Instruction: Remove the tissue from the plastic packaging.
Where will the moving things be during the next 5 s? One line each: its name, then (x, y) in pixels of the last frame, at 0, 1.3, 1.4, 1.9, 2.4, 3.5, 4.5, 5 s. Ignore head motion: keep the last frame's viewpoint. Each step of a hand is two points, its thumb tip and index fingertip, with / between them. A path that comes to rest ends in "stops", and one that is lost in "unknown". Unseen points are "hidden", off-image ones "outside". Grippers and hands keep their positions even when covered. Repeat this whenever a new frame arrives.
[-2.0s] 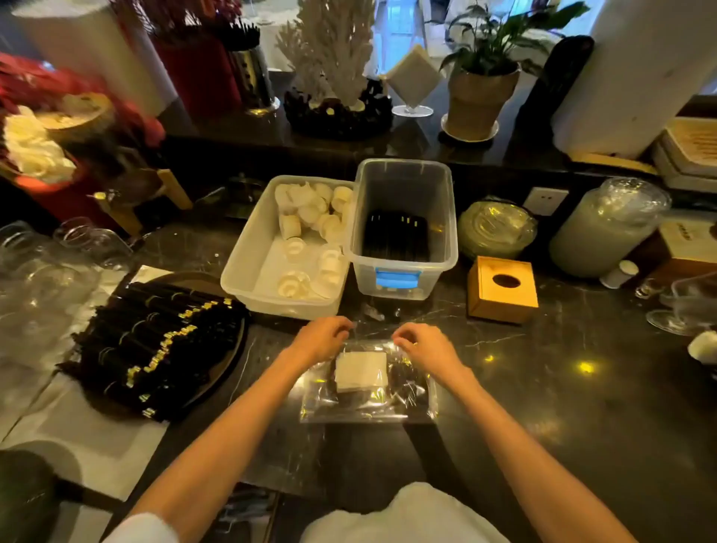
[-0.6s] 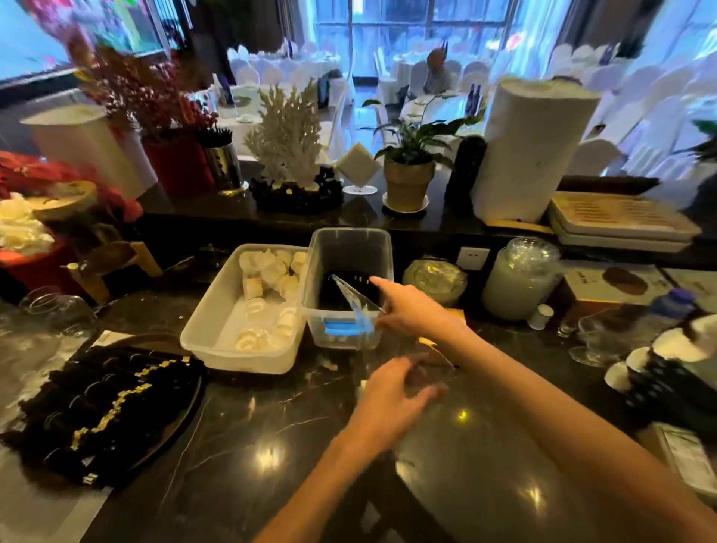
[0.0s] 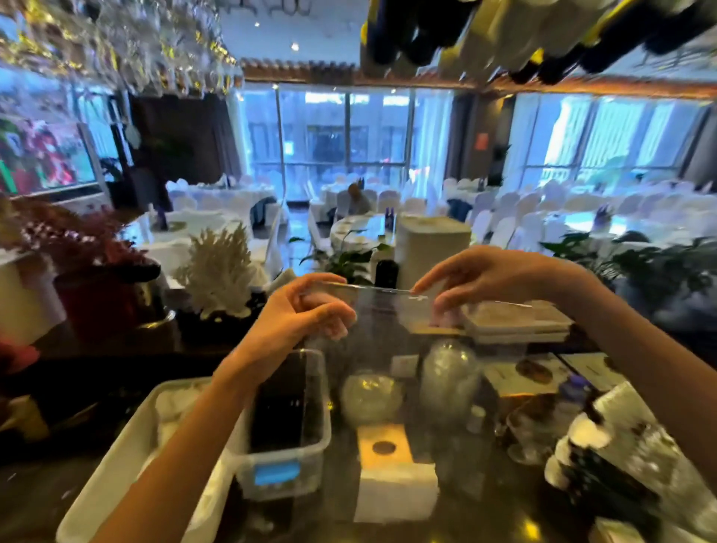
clear plastic bag: (409, 403) (293, 340) (288, 342) (318, 356) (326, 354) (271, 336) (376, 321) (381, 324)
stack of white tissues: (395, 493) (282, 410) (274, 408) (306, 431) (317, 415) (283, 397) (410, 386) (437, 394)
left hand: (340, 307)/(346, 288) (287, 258)/(294, 243) (288, 261)/(297, 246) (305, 286)/(317, 272) (327, 272)/(337, 253) (219, 227)/(209, 193) (394, 252)/(392, 230) (419, 226)/(409, 211)
right hand: (434, 305)/(409, 293) (292, 250)/(300, 243) (292, 253)/(299, 246) (358, 187)/(363, 185) (323, 265)/(330, 253) (330, 276)/(352, 239) (395, 279)/(446, 211) (400, 296)/(452, 231)

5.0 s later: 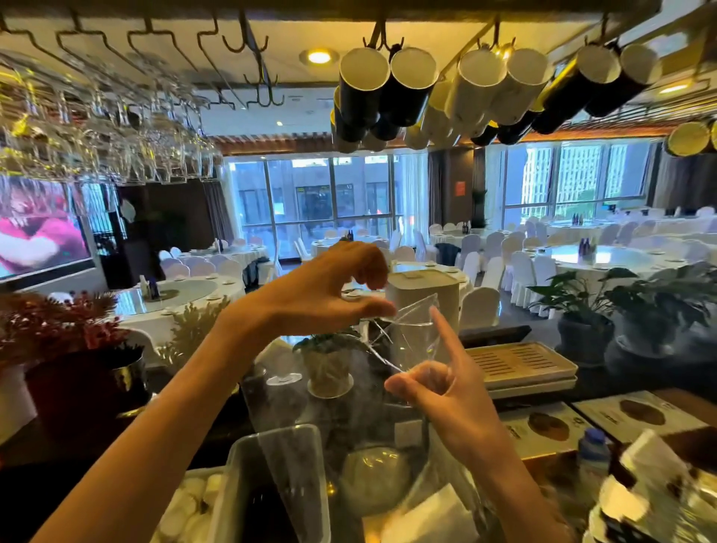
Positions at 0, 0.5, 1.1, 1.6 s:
clear plastic bag: (358, 434) (378, 438) (351, 538) outside
stack of white tissues: (431, 518) (461, 536) outside outside
left hand: (395, 306)/(384, 289) (390, 276)/(386, 285) (339, 424)/(332, 423) (368, 506)/(364, 499)
right hand: (385, 380)/(432, 303) (394, 390)/(443, 304) (439, 471)/(420, 459) (460, 504)/(445, 476)

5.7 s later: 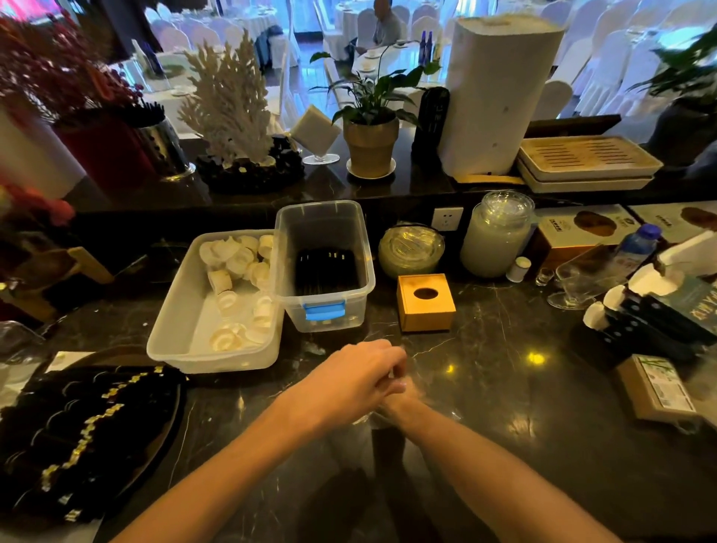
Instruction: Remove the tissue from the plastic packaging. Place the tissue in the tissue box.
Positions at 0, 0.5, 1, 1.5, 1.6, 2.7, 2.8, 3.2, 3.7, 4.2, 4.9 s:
clear plastic bag: (375, 434) (366, 414) (359, 439) (370, 426) (372, 427) (371, 452) (370, 453) (333, 435) (297, 447) (302, 426) (341, 411)
stack of white tissues: hidden hidden (347, 403) (343, 402) (340, 402) (315, 428) (317, 430) (397, 421) (506, 425) (517, 422) (522, 424)
left hand: (408, 386)/(411, 373) (407, 374)/(405, 362) (335, 367)/(342, 362) (298, 397)/(297, 404) (305, 401)/(302, 407) (285, 452)/(300, 432) (283, 455)/(301, 432) (256, 456)/(259, 440) (217, 503)/(185, 515) (258, 500)/(220, 515) (434, 399)/(431, 393)

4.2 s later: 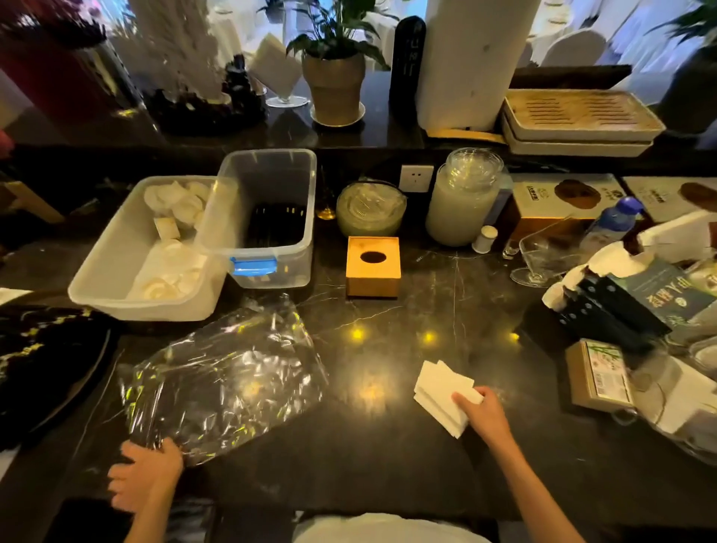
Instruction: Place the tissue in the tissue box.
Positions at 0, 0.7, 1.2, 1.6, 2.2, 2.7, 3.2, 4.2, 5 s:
stack of white tissues: (446, 396) (452, 399) (448, 402) (453, 402) (455, 403) (457, 400) (456, 398) (460, 404) (460, 404)
wooden tissue box: (373, 266) (373, 266) (373, 266) (373, 266) (373, 266) (373, 266) (373, 266) (365, 426) (366, 421)
left hand: (166, 447)/(126, 458) (350, 366)/(350, 360) (441, 396)/(429, 373) (441, 403)/(441, 384) (441, 406)/(452, 385) (444, 405)/(450, 380) (417, 366)/(410, 356) (333, 447)/(328, 410) (333, 440)/(332, 404)
right hand: (455, 398)/(468, 397) (490, 413)/(501, 419) (469, 415)/(482, 406) (475, 422)/(477, 407) (463, 416)/(478, 378) (472, 414)/(483, 382) (460, 386)/(480, 355) (376, 431)/(394, 396) (371, 347)/(366, 335)

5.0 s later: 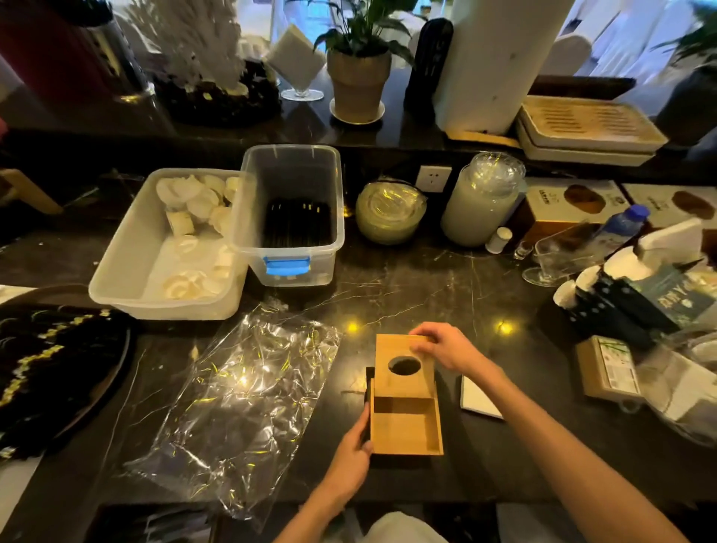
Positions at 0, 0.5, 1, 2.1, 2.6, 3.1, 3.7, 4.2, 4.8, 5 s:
stack of white tissues: (482, 399) (482, 399) (488, 395) (485, 422) (478, 421) (523, 401) (377, 375) (381, 392) (380, 389) (378, 386)
wooden tissue box: (404, 416) (397, 388) (391, 380) stops
left hand: (378, 436)/(372, 401) (379, 410)/(373, 367) (475, 382)/(476, 365) (465, 425)/(480, 407) (462, 428)/(477, 404) (373, 370)/(359, 347) (359, 375)/(360, 357) (360, 376)/(359, 352) stops
right hand: (411, 347)/(404, 335) (423, 362)/(415, 350) (516, 397)/(531, 394) (509, 440)/(502, 414) (495, 447)/(485, 405) (531, 397)/(519, 386) (386, 383)/(375, 367) (389, 399)/(376, 386) (378, 393)/(377, 371) (372, 393)/(374, 372)

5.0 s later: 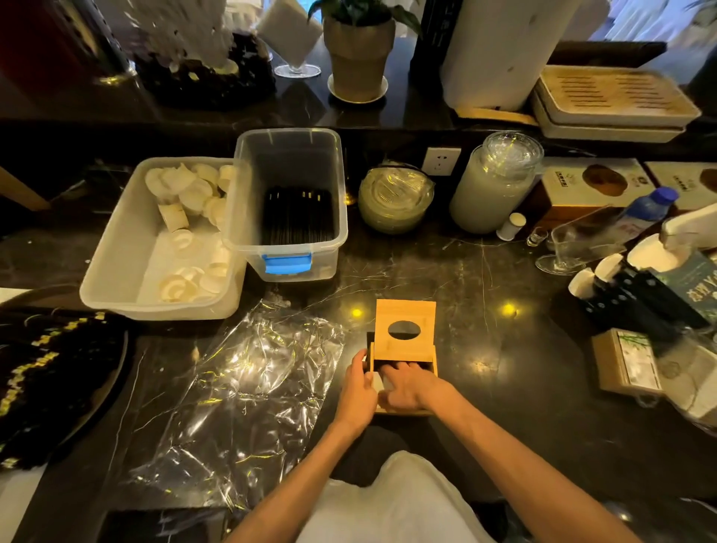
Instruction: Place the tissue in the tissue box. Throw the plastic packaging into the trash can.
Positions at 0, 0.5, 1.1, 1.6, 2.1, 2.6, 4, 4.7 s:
clear plastic bag: (252, 403) (252, 403) (252, 403) (252, 403) (252, 403) (252, 403) (328, 21) (422, 9)
stack of white tissues: (387, 386) (403, 394) (403, 394) (404, 371) (403, 250) hidden hidden hidden
wooden tissue box: (403, 381) (405, 383) (406, 389) (405, 370) (403, 253) (394, 254) (403, 250) (403, 250)
left hand: (370, 375)/(370, 349) (365, 362)/(371, 347) (363, 336)/(389, 358) (399, 372)/(375, 344) (385, 259)/(384, 242) (334, 291)/(340, 276) outside outside
right hand: (381, 395)/(382, 371) (458, 355)/(443, 347) (461, 340)/(424, 358) (421, 378)/(432, 347) (419, 256)/(426, 237) (385, 285)/(390, 281) outside outside

